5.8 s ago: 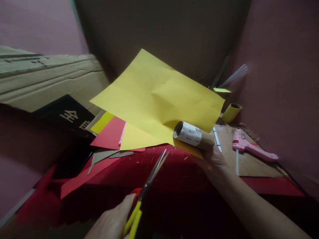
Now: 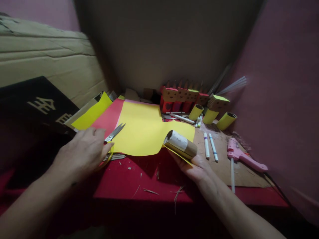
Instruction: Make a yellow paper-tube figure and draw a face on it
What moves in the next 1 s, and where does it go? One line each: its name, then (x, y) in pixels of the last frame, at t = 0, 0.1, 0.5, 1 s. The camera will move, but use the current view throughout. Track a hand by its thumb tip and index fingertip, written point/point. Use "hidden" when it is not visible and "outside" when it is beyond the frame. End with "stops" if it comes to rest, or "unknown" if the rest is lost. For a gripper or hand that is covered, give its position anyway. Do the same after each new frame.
brown cardboard tube with white label: (181, 145) (181, 145) (179, 146) (175, 147)
large yellow paper sheet: (152, 133) (153, 133) (160, 133) (164, 134)
left hand: (117, 140)/(113, 140) (138, 146)/(139, 136) (169, 148)/(171, 152) (171, 154)/(168, 156)
right hand: (179, 138)/(174, 129) (177, 139)/(173, 129) (175, 140)/(171, 130) (175, 144)/(172, 133)

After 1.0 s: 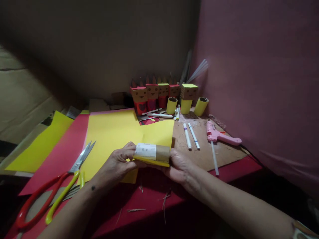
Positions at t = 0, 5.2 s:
scissors with red and yellow handles: (69, 176) (155, 184)
left hand: (148, 162)/(148, 165) (158, 223)/(166, 204)

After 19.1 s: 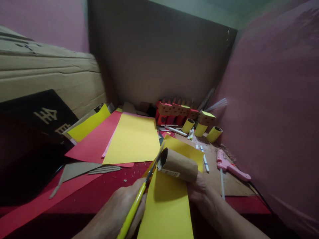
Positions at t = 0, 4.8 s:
scissors with red and yellow handles: (147, 182) (136, 130)
large yellow paper sheet: (157, 176) (135, 142)
yellow paper strip: (168, 199) (174, 193)
left hand: (156, 194)/(157, 202) (138, 134)/(138, 130)

